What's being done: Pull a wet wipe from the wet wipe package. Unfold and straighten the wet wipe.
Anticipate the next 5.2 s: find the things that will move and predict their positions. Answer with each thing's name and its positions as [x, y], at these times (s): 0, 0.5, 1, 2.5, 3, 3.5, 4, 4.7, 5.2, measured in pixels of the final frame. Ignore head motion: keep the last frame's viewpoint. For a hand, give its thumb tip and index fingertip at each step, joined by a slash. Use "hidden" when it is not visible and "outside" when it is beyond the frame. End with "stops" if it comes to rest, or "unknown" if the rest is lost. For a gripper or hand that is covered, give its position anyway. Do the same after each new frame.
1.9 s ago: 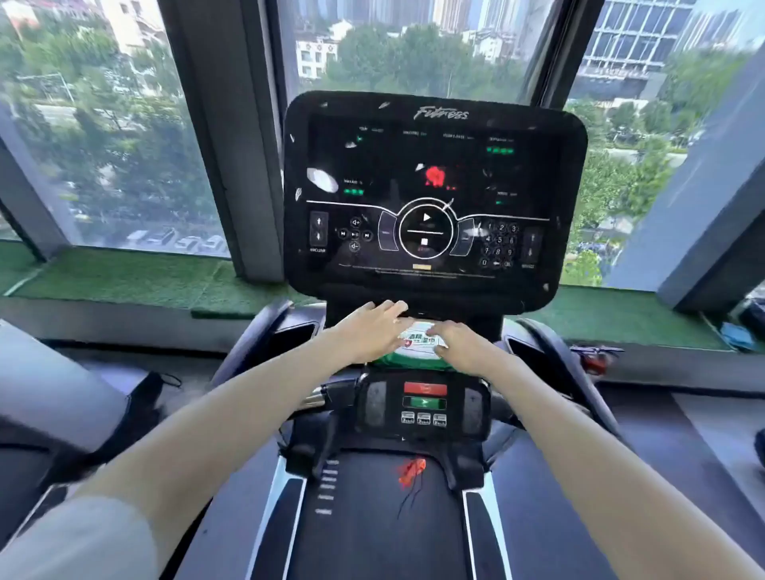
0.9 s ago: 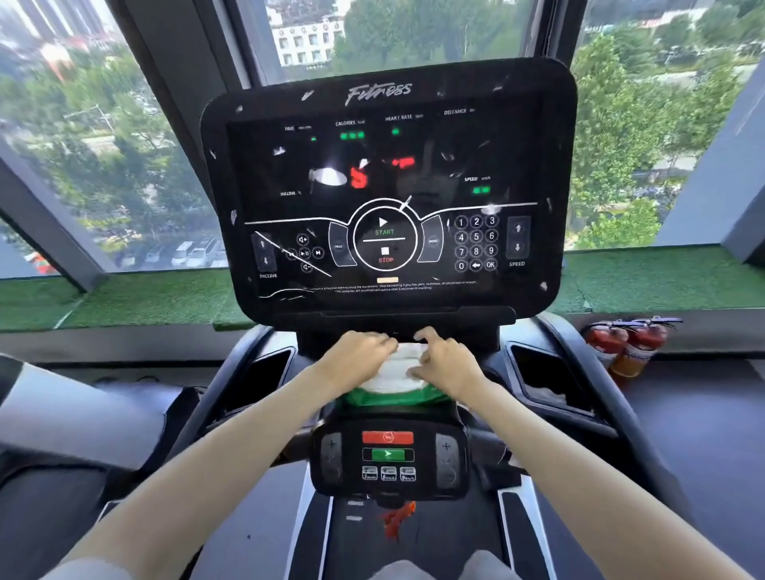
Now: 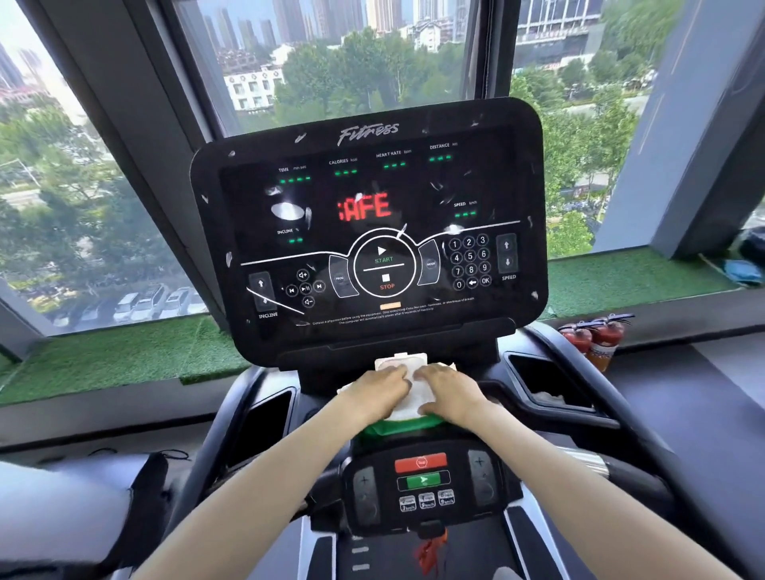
white wet wipe: hidden [402, 380] [400, 363] [408, 360] [372, 328] [362, 332] [375, 330] [369, 314] [380, 304]
left hand: [384, 389]/[396, 382] [399, 379]/[399, 379] [384, 350]/[389, 348] [400, 356]/[399, 335] [370, 316]/[362, 314] [353, 317]/[343, 310] [361, 309]/[357, 321] [314, 299]/[338, 296] [327, 339]/[341, 292]
right hand: [418, 407]/[414, 371] [420, 395]/[421, 376] [398, 394]/[408, 381] [406, 359]/[401, 341] [391, 302]/[378, 313] [381, 321]/[378, 309] [374, 308]/[364, 314] [404, 276]/[396, 292] [401, 253]/[397, 268]

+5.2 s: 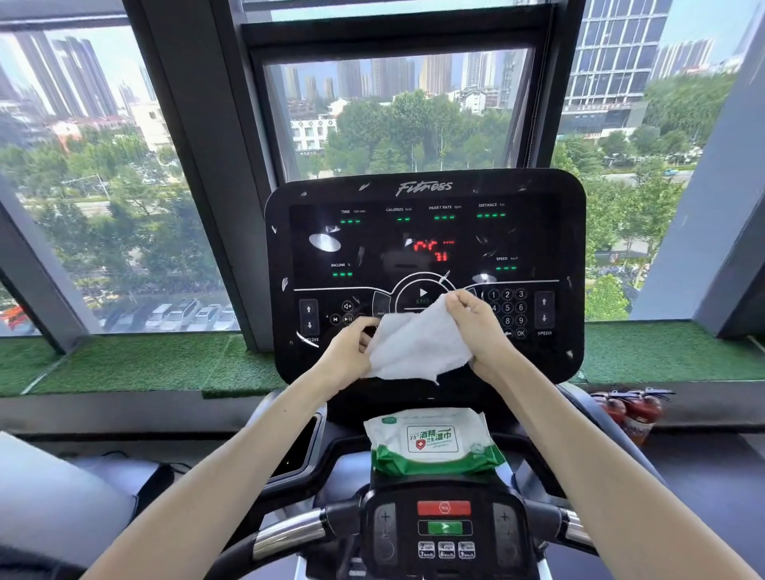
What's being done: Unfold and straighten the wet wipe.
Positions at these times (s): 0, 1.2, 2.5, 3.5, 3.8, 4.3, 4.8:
white wet wipe: [420, 342] [409, 342] [415, 334] [417, 336] [420, 333] [410, 316] [420, 298]
left hand: [365, 369]/[383, 326] [397, 304]/[399, 310] [379, 306]/[384, 295] [430, 314]/[421, 318] [432, 297]/[415, 319] [409, 275]/[420, 285] [399, 313]/[410, 288]
right hand: [445, 298]/[440, 311] [462, 317]/[457, 315] [445, 328]/[476, 257] [429, 304]/[423, 292] [443, 324]/[445, 287] [469, 287]/[436, 329] [439, 302]/[435, 292]

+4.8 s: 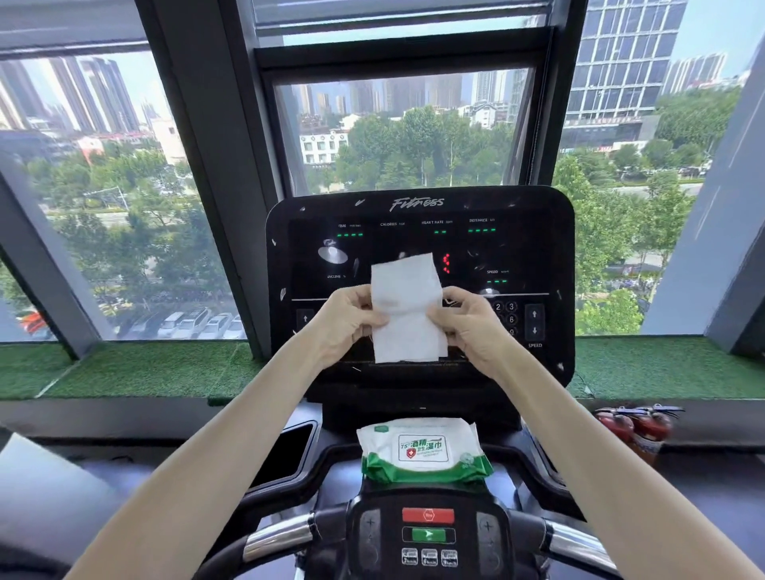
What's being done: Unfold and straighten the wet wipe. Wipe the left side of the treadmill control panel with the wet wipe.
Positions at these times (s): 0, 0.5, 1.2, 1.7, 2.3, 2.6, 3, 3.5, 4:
white wet wipe: [408, 309] [416, 339] [334, 309] [262, 214] [284, 233] [282, 214] [297, 252] [289, 263] [278, 254]
left hand: [387, 323]/[398, 299] [403, 323]/[402, 303] [344, 328]/[341, 292] [251, 217]/[264, 213] [275, 237]/[284, 237] [274, 219]/[285, 218] [286, 251]/[297, 249] [278, 266]/[289, 262] [268, 261]/[278, 255]
right hand: [425, 313]/[421, 304] [444, 314]/[421, 312] [347, 294]/[336, 289] [319, 292]/[310, 258] [319, 282]/[312, 258] [318, 279]/[310, 257] [320, 279]/[310, 255] [329, 292]/[313, 256] [334, 294]/[315, 260]

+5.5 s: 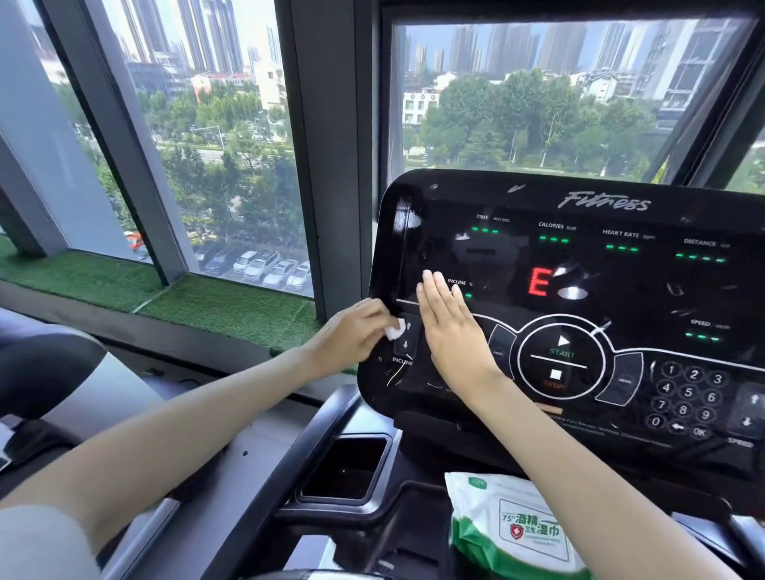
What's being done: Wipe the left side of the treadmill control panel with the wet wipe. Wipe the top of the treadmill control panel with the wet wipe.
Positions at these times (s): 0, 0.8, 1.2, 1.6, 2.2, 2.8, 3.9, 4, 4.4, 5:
white wet wipe: [394, 329] [391, 332] [389, 346] [386, 358] [382, 374] [375, 380] [395, 185] [396, 177] [454, 170] [480, 178]
left hand: [384, 326]/[393, 328] [376, 331]/[389, 328] [373, 345]/[386, 345] [370, 359]/[384, 355] [372, 377]/[382, 372] [366, 389]/[378, 380] [393, 192]/[403, 188] [398, 181]/[407, 177] [444, 175]/[458, 175] [461, 191]/[482, 166]
right hand: [446, 324]/[426, 278] [447, 331]/[423, 280] [451, 402]/[433, 348] [444, 392]/[434, 345] [443, 388]/[432, 343] [444, 388]/[430, 343] [451, 348]/[441, 304] [478, 307]/[468, 259] [517, 286]/[510, 226] [525, 283]/[511, 228]

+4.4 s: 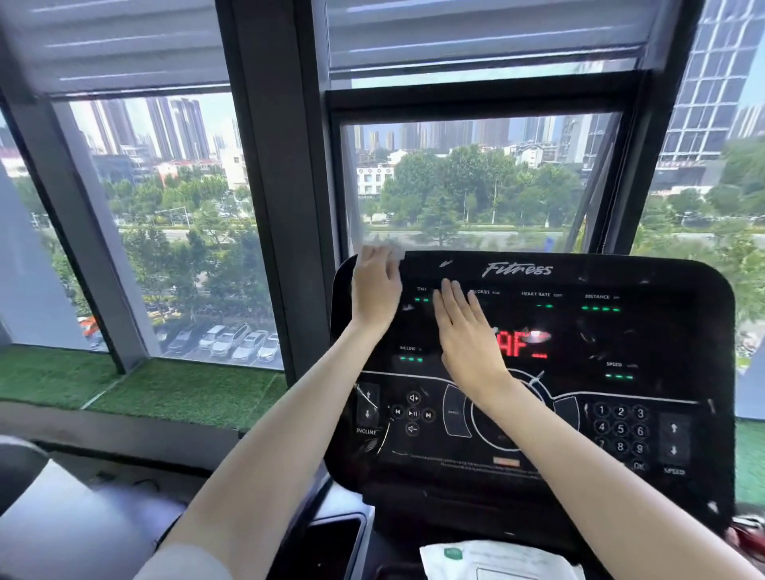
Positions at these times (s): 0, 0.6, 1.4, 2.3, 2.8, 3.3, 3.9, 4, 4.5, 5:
white wet wipe: [392, 252] [415, 257] [414, 240] [427, 238] [434, 238] [499, 246] [505, 243] [538, 254] [503, 244] [507, 244]
left hand: [384, 257]/[396, 255] [401, 269]/[415, 247] [413, 257]/[426, 235] [425, 250]/[430, 236] [434, 247]/[441, 235] [494, 257]/[500, 241] [504, 252]/[510, 245] [530, 259]/[536, 249] [502, 256]/[512, 243] [508, 258]/[517, 246]
right hand: [460, 347]/[446, 295] [466, 344]/[447, 296] [504, 331]/[486, 280] [505, 340]/[484, 283] [534, 333]/[515, 269] [557, 336]/[543, 274] [560, 335]/[545, 280] [563, 328]/[546, 276] [580, 342]/[561, 277] [629, 350]/[618, 281]

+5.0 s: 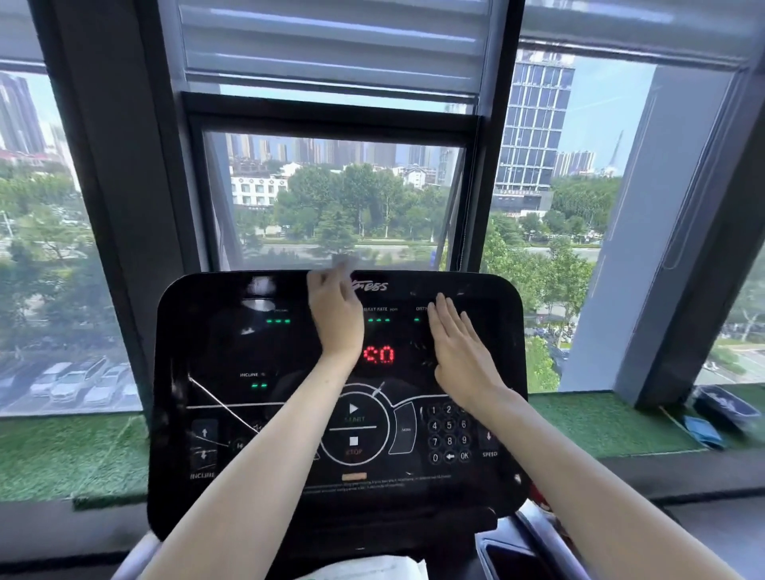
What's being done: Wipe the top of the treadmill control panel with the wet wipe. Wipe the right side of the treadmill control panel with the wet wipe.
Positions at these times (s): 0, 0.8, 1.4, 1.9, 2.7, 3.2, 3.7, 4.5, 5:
white wet wipe: [344, 263] [409, 275] [426, 270] [451, 275] [447, 261] [503, 285] [491, 267] [536, 341] [527, 296]
left hand: [345, 276]/[354, 264] [394, 283]/[405, 266] [417, 276]/[423, 264] [443, 288]/[449, 266] [440, 279]/[445, 267] [495, 289]/[499, 281] [486, 277]/[483, 278] [520, 339]/[525, 346] [505, 305]/[512, 303]
right hand: [449, 354]/[437, 295] [456, 364]/[439, 304] [458, 359]/[440, 304] [506, 358]/[498, 300] [502, 366]/[493, 306] [508, 359]/[496, 302] [532, 404]/[517, 348] [534, 406]/[519, 351] [537, 413]/[518, 358]

